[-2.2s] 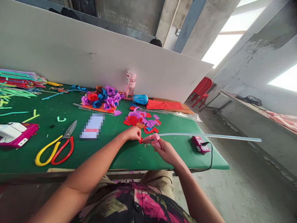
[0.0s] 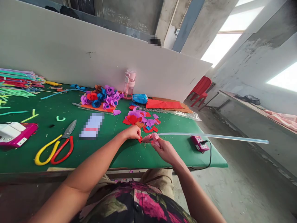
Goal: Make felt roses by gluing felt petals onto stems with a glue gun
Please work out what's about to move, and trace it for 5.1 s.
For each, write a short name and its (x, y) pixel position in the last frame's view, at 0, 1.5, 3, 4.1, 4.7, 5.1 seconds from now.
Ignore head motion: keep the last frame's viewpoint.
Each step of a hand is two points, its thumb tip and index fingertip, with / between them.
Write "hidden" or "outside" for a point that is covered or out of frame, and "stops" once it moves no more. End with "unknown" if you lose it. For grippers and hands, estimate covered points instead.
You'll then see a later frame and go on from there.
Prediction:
pink glue gun: (153, 138) (154, 137) (153, 138) (168, 134) (169, 138) (169, 138)
red felt petal: (140, 140) (140, 140) (140, 140) (138, 127) (137, 126) (140, 115)
left hand: (139, 139)/(139, 139) (138, 139)/(139, 139) (139, 140)/(139, 139) (139, 128)/(136, 127) (138, 126)/(135, 127) (132, 113)/(132, 114)
right hand: (153, 143)/(153, 143) (156, 141)/(155, 140) (153, 144)/(153, 144) (167, 135)/(169, 143) (139, 127)/(138, 127) (142, 114)/(140, 117)

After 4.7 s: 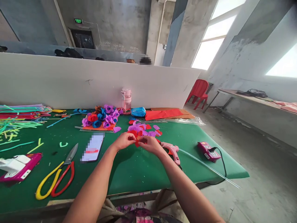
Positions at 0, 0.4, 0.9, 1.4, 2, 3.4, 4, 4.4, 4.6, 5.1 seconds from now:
red felt petal: (137, 142) (140, 130) (144, 129) (144, 128) (142, 128) (140, 130) (137, 132) stops
left hand: (137, 142)/(136, 142) (130, 129)/(132, 129) (140, 135)/(139, 137) (141, 135)/(140, 137) (141, 135)/(139, 137) (141, 134)/(139, 136) (137, 133)/(137, 134) stops
right hand: (139, 143)/(138, 143) (141, 128)/(140, 131) (146, 128)/(146, 131) (145, 129)/(145, 131) (143, 128)/(144, 131) (139, 132)/(140, 130) (137, 135)/(138, 132) (137, 135)/(139, 133) (137, 135)/(138, 134) (137, 133)/(137, 135)

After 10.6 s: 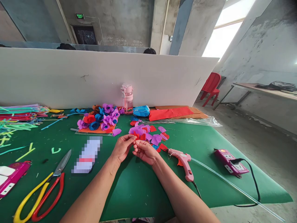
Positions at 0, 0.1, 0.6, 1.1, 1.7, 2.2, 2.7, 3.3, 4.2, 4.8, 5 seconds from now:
red felt petal: (136, 138) (136, 137) (135, 138) (135, 137) (135, 138) (137, 137) (143, 136) (142, 129) (148, 125) (145, 130) (144, 133)
thin wire stem: hidden hidden hidden hidden hidden (139, 150) (143, 148) (141, 143) (146, 136) (144, 141) (143, 143)
left hand: (137, 138)/(135, 139) (136, 138)/(135, 139) (135, 136)/(135, 137) (135, 136)/(132, 139) (136, 138)/(135, 140) (140, 143)/(132, 145) (144, 144)/(145, 147) (134, 108)/(130, 111) (141, 112)/(138, 116) (146, 137)/(143, 140) (144, 140)/(142, 144)
right hand: (136, 142)/(135, 144) (136, 142)/(135, 144) (136, 142)/(134, 144) (137, 141)/(135, 143) (136, 142)/(133, 145) (139, 138)/(137, 139) (145, 134)/(144, 138) (142, 134)/(138, 134) (147, 130)/(146, 132) (147, 130)/(142, 131) (147, 131)/(144, 132)

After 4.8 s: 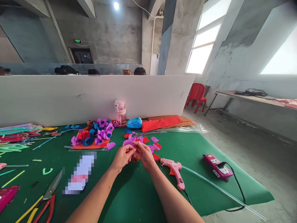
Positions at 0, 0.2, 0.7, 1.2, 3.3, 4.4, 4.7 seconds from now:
thin wire stem: (136, 153) (136, 155) (137, 158) (137, 159) (131, 162) stops
left hand: (138, 148)/(136, 152) (136, 152)/(135, 156) (136, 153)/(136, 155) (136, 152)/(135, 156) (106, 144)/(108, 147) (113, 147)/(112, 149) (123, 144)/(122, 144)
right hand: (139, 142)/(134, 144) (139, 142)/(137, 144) (138, 142)/(134, 146) (135, 147)/(134, 148) (134, 149)/(133, 151) (135, 148)/(135, 151) (136, 149)/(136, 151)

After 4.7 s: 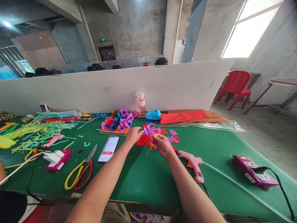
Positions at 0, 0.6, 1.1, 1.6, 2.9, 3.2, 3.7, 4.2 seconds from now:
pink glue gun: (194, 162) (194, 162) (194, 162) (194, 162) (194, 162) (193, 160) (184, 167) (173, 174)
red felt petal: (153, 134) (138, 124) (134, 128) (138, 132) hidden hidden hidden (150, 155)
thin wire stem: (149, 147) (138, 134) (133, 135) (135, 138) hidden hidden hidden (146, 161)
red felt petal: hidden hidden (137, 143) (148, 149) hidden (158, 162) (150, 178) (152, 174)
left hand: (141, 131)/(141, 132) (141, 132)/(140, 133) (135, 132)/(136, 135) (137, 133)/(138, 135) unknown
right hand: (154, 136)/(153, 138) (153, 135)/(152, 136) (139, 147)/(136, 141) (149, 149)/(150, 150) (190, 167)/(191, 174) (196, 172)/(202, 178) (189, 176)/(186, 177) (172, 183)/(171, 182)

